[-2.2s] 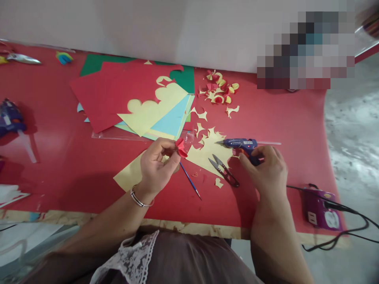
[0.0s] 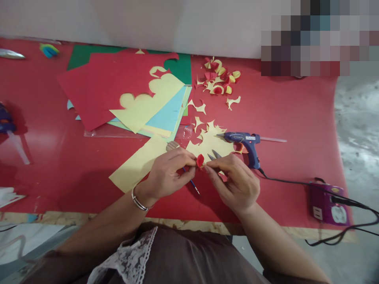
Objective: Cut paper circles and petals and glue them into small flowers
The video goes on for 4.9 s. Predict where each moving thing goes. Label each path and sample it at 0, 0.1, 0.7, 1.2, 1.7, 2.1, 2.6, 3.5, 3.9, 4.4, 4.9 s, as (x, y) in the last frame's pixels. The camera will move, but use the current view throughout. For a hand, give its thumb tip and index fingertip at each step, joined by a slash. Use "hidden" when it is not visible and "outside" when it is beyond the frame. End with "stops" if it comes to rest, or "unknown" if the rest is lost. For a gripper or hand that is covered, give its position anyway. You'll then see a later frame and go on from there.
red and yellow paper flower: (200, 161) (200, 161) (200, 160) (198, 157) (200, 159) (197, 154) (193, 156) (196, 157) (194, 137) (221, 72) hidden
left hand: (195, 164)/(196, 171) (195, 164)/(196, 171) (195, 164)/(196, 170) (193, 161)/(195, 166) (195, 162)/(197, 167) (192, 159)/(194, 163) (190, 158)/(189, 160) (194, 159)/(192, 159) (187, 138)/(189, 140) (214, 82)/(218, 85) (201, 91)/(204, 93)
right hand: (207, 166)/(204, 169) (207, 167)/(203, 168) (207, 166)/(203, 169) (205, 167)/(206, 161) (206, 165)/(203, 166) (207, 165)/(206, 162) (204, 163)/(199, 155) (200, 167)/(196, 168) (194, 174)/(195, 177) (196, 171)/(196, 176) (198, 171)/(198, 176)

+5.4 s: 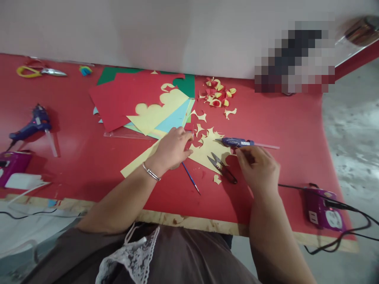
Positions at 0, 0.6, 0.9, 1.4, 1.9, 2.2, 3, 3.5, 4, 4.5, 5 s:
blue hot glue gun: (240, 144) (240, 146) (250, 142) stops
yellow paper sheet with jagged cut edges: (209, 151) (209, 151) (211, 151) (210, 148) (194, 139) (207, 155) (211, 162) (215, 163) stops
small taped cardboard circle: (177, 148) (177, 148) (177, 148) (177, 148) (177, 148) (177, 148) (177, 148) (177, 148) (177, 148) (170, 138) (193, 161)
larger brown cardboard circle: (173, 162) (173, 162) (173, 162) (173, 162) (173, 162) (173, 162) (171, 162) (186, 172) (170, 175) stops
left hand: (190, 150)/(190, 144) (190, 150)/(192, 148) (189, 151)/(187, 153) (186, 148)/(185, 151) (174, 140)/(168, 129) (183, 160)/(177, 154) (174, 162)/(172, 158) (193, 169)/(190, 170) (173, 156)/(174, 154) (174, 138)/(167, 144) (198, 162)/(186, 169)
right hand: (237, 151)/(238, 153) (239, 157)/(247, 151) (250, 153)/(259, 150) (225, 172)/(230, 174) (230, 173)/(234, 175) (224, 170)/(228, 175) (221, 168)/(230, 180) (223, 168)/(233, 182) (226, 166)/(234, 178) stops

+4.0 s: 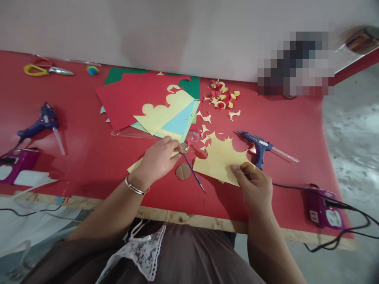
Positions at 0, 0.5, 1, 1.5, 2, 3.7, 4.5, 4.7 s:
yellow paper sheet with jagged cut edges: (221, 160) (222, 159) (221, 160) (222, 159) (222, 157) (202, 146) (206, 148) (213, 144)
small taped cardboard circle: (183, 148) (178, 137) (201, 160) (201, 169) (201, 169) (209, 163) (211, 166) (211, 167)
left hand: (179, 155)/(180, 153) (182, 137)/(175, 144) (206, 161)/(194, 168) (208, 172)/(194, 167) (211, 173)/(203, 164) (214, 158)/(203, 173) (218, 169)/(205, 163) (220, 170)/(204, 160)
right hand: (232, 166)/(239, 177) (232, 165)/(239, 177) (231, 165)/(239, 178) (232, 163)/(243, 177) (240, 159)/(238, 166) (209, 168)/(214, 161) (219, 163)/(221, 168) (219, 163)/(222, 170)

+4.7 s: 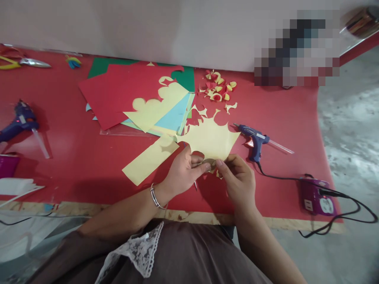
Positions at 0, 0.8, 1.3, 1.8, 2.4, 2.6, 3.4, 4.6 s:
yellow paper sheet with jagged cut edges: (210, 140) (207, 143) (206, 143) (199, 137) (189, 133) (191, 133) (191, 133) (196, 144)
black thread snips: hidden hidden hidden (224, 162) (236, 161) (236, 160) (217, 161) (223, 159)
small taped cardboard circle: (209, 165) (208, 166) (208, 166) (204, 160) (202, 151) (206, 148) (209, 148) (216, 151)
left hand: (218, 167)/(201, 157) (218, 170)/(208, 167) (218, 168)/(209, 166) (213, 159)/(206, 159) (206, 148)/(201, 152) (210, 146)/(205, 148) (212, 145)/(209, 147) (222, 145)/(215, 151)
right hand: (216, 159)/(219, 166) (214, 161)/(216, 166) (213, 161)/(215, 166) (227, 164)/(228, 164) (233, 167)/(235, 170) (232, 166)/(236, 167) (217, 167)/(213, 159) (223, 165)/(218, 163)

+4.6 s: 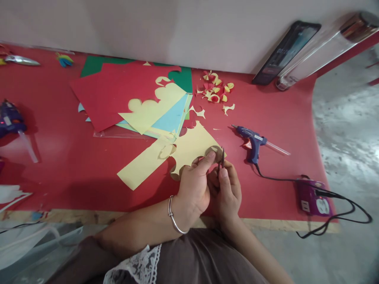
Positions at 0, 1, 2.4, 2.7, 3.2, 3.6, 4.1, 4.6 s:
yellow paper sheet with jagged cut edges: (194, 147) (194, 140) (194, 137) (197, 136) (200, 139) (202, 137) (205, 137) (210, 139)
black thread snips: (222, 162) (224, 161) (221, 165) (222, 166) (224, 168) (225, 168) stops
small taped cardboard circle: (214, 154) (216, 155) (211, 158) (211, 159) (212, 161) (213, 162) (214, 162) (213, 166)
left hand: (222, 149)/(213, 154) (222, 151)/(213, 155) (217, 155)/(213, 156) (216, 156)/(213, 160) (218, 157)/(214, 159) (219, 159)/(215, 159) (220, 159)/(216, 160) (220, 165)/(216, 162)
right hand: (222, 168)/(217, 166) (224, 169)/(218, 167) (221, 171)/(217, 168) (223, 172)/(219, 170) (226, 173)/(219, 172) (228, 174)/(221, 173) stops

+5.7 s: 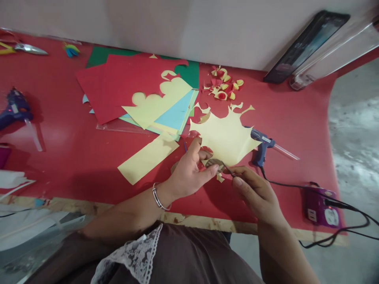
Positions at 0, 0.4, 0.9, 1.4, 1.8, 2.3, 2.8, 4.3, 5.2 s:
yellow paper sheet with jagged cut edges: (226, 137) (227, 139) (225, 138) (228, 138) (228, 136) (221, 141) (224, 141) (222, 143) (223, 150)
black thread snips: (231, 172) (231, 173) (237, 168) (232, 165) (237, 163) (228, 169) (229, 171) (231, 173) (234, 175)
small taped cardboard circle: (215, 165) (215, 167) (216, 167) (216, 169) (218, 166) (210, 155) (211, 156) (216, 165) (218, 168)
left hand: (222, 168)/(208, 141) (220, 172)/(211, 143) (222, 172)/(213, 146) (223, 175)/(216, 149) (228, 170)/(215, 162) (218, 156)/(213, 152) (221, 157)/(213, 156) (227, 168)/(217, 171) (228, 172)/(223, 175)
right hand: (232, 178)/(224, 174) (233, 179)/(224, 176) (228, 173)/(236, 168) (222, 171)/(231, 166) (226, 169)/(237, 162) (224, 175)/(217, 172) (231, 176)/(218, 178) (232, 178)/(222, 182) (234, 181)/(224, 185)

